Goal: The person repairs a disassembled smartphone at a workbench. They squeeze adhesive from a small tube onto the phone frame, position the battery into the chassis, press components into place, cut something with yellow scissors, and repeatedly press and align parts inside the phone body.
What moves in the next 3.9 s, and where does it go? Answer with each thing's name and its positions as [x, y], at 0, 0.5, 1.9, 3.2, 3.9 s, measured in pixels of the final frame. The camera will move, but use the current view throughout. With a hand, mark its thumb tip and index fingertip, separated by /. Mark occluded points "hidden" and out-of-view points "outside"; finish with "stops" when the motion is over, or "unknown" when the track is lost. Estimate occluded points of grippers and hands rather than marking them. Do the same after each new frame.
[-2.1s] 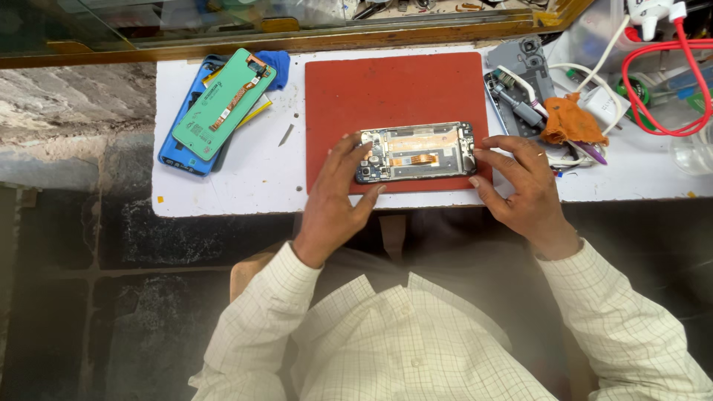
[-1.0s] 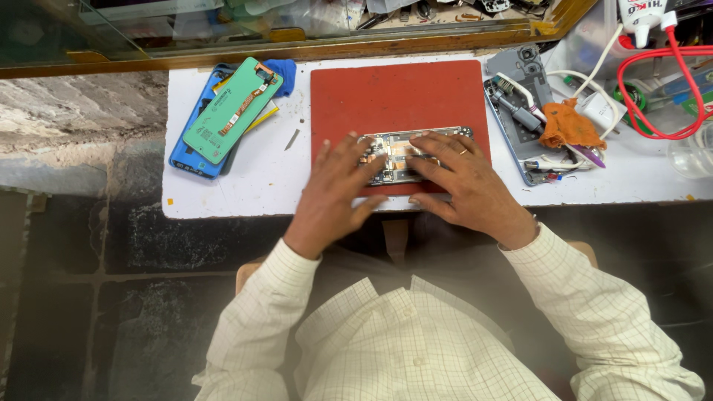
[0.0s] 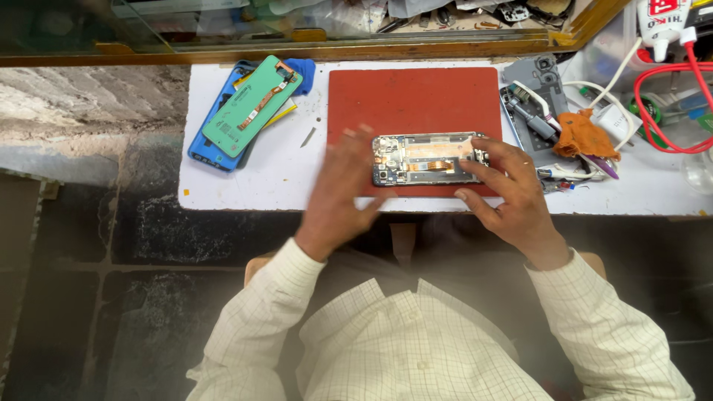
white phone battery with yellow edges: [283, 110] [283, 110] [418, 104] [431, 103] [431, 103]
left hand: [391, 198]/[374, 146] [275, 132]/[215, 78] [275, 127]/[226, 88] [359, 164]/[350, 138] [336, 162]/[336, 147]
right hand: [459, 194]/[462, 165] [310, 117]/[308, 105] [447, 100]/[435, 83] [496, 166]/[492, 148] [629, 145]/[634, 139]

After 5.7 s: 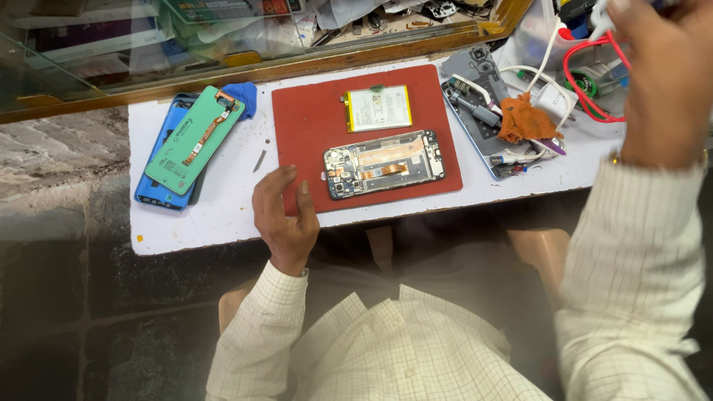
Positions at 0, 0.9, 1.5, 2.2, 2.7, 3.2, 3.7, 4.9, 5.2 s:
white adhesive tube: [605, 16] [418, 247] [401, 250] [406, 270] [408, 270] [409, 271] [410, 272] [405, 259] [397, 253]
purple and white toothbrush: [504, 115] [504, 115] [504, 115] [496, 103] [539, 32] [435, 122] [429, 127] [534, 88] [534, 117]
orange rag: [527, 119] [527, 119] [527, 119] [563, 128] [520, 67] [465, 104] [460, 110] [548, 83] [549, 150]
left hand: [301, 184]/[292, 173] [388, 270]/[383, 256] [374, 261]/[369, 253] [384, 257]/[385, 264] [388, 258]/[388, 265] [390, 259]/[386, 266] [390, 258]/[388, 266] [381, 254]/[383, 257] [368, 256]/[368, 260]
right hand: [628, 5]/outside [428, 252]/[416, 240] [409, 259]/[402, 240] [492, 92]/[493, 91] [523, 19]/[520, 26] [410, 149]/[386, 137] [406, 146]/[384, 135] [518, 92]/[535, 48] [419, 273]/[415, 232]

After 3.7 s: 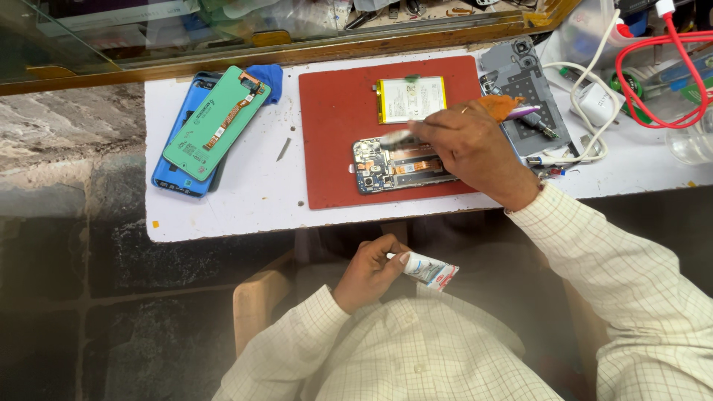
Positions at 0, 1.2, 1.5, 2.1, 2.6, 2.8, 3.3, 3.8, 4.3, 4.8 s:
white adhesive tube: [429, 271] [425, 258] [419, 252] [487, 180] [439, 144] [438, 143] [439, 142] [474, 138] [478, 139] [478, 167]
small white tube cap: [391, 256] [384, 254] [376, 256] hidden hidden hidden hidden hidden hidden hidden
purple and white toothbrush: [462, 123] [581, 88] [579, 118] stops
orange rag: [498, 107] [597, 83] [593, 154] stops
left hand: [407, 255]/[404, 263] [399, 251]/[400, 254] [389, 254]/[387, 257] [402, 246]/[401, 270] stops
right hand: [433, 141]/[412, 128] [560, 90]/[589, 45] [441, 274]/[439, 231] [494, 190]/[498, 169] [441, 149]/[450, 130] [441, 147]/[448, 130] [443, 145]/[449, 129] [477, 143]/[485, 130] [480, 143]/[489, 129] [483, 170]/[489, 154]

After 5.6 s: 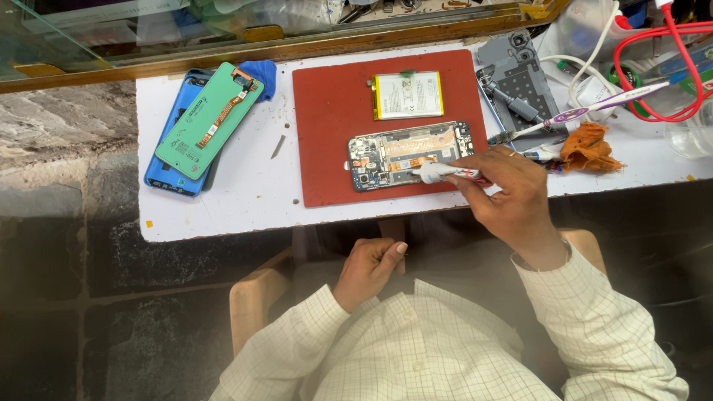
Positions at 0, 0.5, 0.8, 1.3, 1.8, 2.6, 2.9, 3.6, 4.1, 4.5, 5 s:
white adhesive tube: [448, 173] [491, 169] [486, 167] [477, 153] [449, 153] [442, 145] [488, 163] [399, 220] [388, 224] [391, 222] [394, 224]
small white tube cap: hidden hidden hidden hidden hidden hidden [402, 261] [445, 219] [480, 185] [434, 188] [432, 186]
left hand: [404, 244]/[396, 270] [404, 246]/[396, 270] [404, 245]/[395, 270] [404, 244]/[396, 270] [404, 244]/[395, 267] [403, 244]/[394, 267] [404, 259]/[407, 267] [385, 221]/[405, 229] [400, 215]/[378, 201] [403, 217]/[408, 184] [407, 221]/[413, 188]
right hand: [452, 178]/[456, 160] [492, 170]/[499, 153] [486, 168]/[493, 153] [486, 157]/[489, 141] [451, 157]/[458, 141] [449, 143]/[454, 135] [487, 173]/[514, 153] [393, 237]/[399, 214] [475, 192]/[477, 170] [442, 194]/[439, 182] [438, 192]/[434, 182]

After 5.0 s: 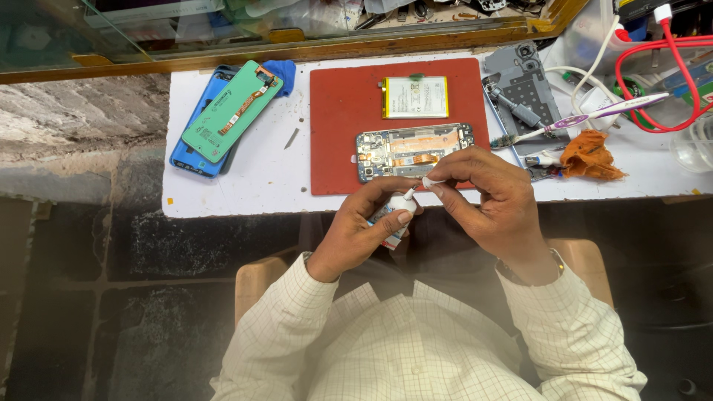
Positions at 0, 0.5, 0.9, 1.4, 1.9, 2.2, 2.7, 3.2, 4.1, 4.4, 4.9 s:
white adhesive tube: [394, 217] [394, 218] [393, 218] [394, 219] [395, 221] [393, 221] [382, 211] [358, 210] [282, 141] [287, 146] [289, 144]
small white tube cap: [431, 182] [432, 182] [437, 179] [434, 186] [437, 191] hidden hidden hidden [297, 120] stops
left hand: [406, 215]/[415, 185] [408, 216]/[416, 187] [405, 217]/[413, 186] [408, 219]/[417, 188] [411, 222]/[419, 191] [408, 220]/[415, 192] [401, 218]/[385, 178] [377, 220]/[365, 171] [302, 149]/[277, 115] [294, 161]/[282, 126] [298, 158]/[282, 123]
right hand: [437, 188]/[434, 177] [436, 189]/[434, 176] [443, 185]/[437, 173] [442, 191]/[433, 180] [444, 196]/[431, 189] [437, 191]/[423, 183] [392, 187]/[413, 187] [380, 196]/[390, 203] [440, 116]/[425, 100] [439, 164]/[416, 147] [455, 133]/[433, 106]

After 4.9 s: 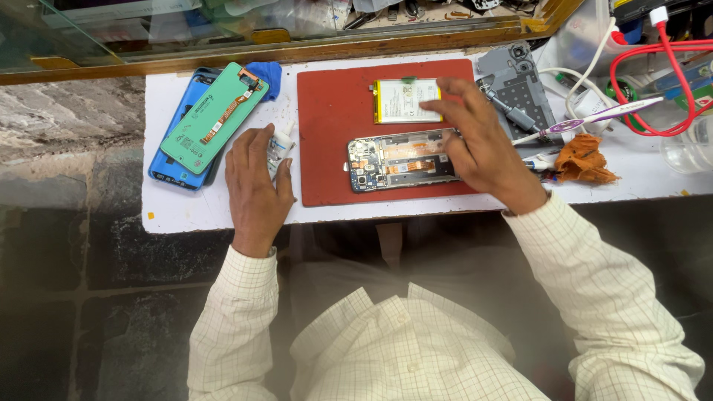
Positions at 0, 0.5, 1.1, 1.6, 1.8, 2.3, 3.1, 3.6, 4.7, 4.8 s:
white phone battery with yellow edges: [409, 100] [409, 100] [409, 100] [406, 101] [406, 101] [409, 99] [436, 162] [420, 163] stops
left hand: [287, 164]/[269, 128] [288, 165]/[272, 131] [289, 164]/[275, 131] [289, 165]/[274, 130] [289, 164]/[275, 130] [371, 187]/[365, 155] [382, 192]/[383, 171] stops
right hand: [449, 137]/[426, 110] [436, 107]/[412, 84] [439, 100]/[420, 81] [443, 106]/[418, 84] [442, 112]/[416, 86] [413, 125]/[405, 58] [439, 201]/[433, 133] [426, 205]/[412, 135] [451, 194]/[437, 170] [451, 194]/[437, 170]

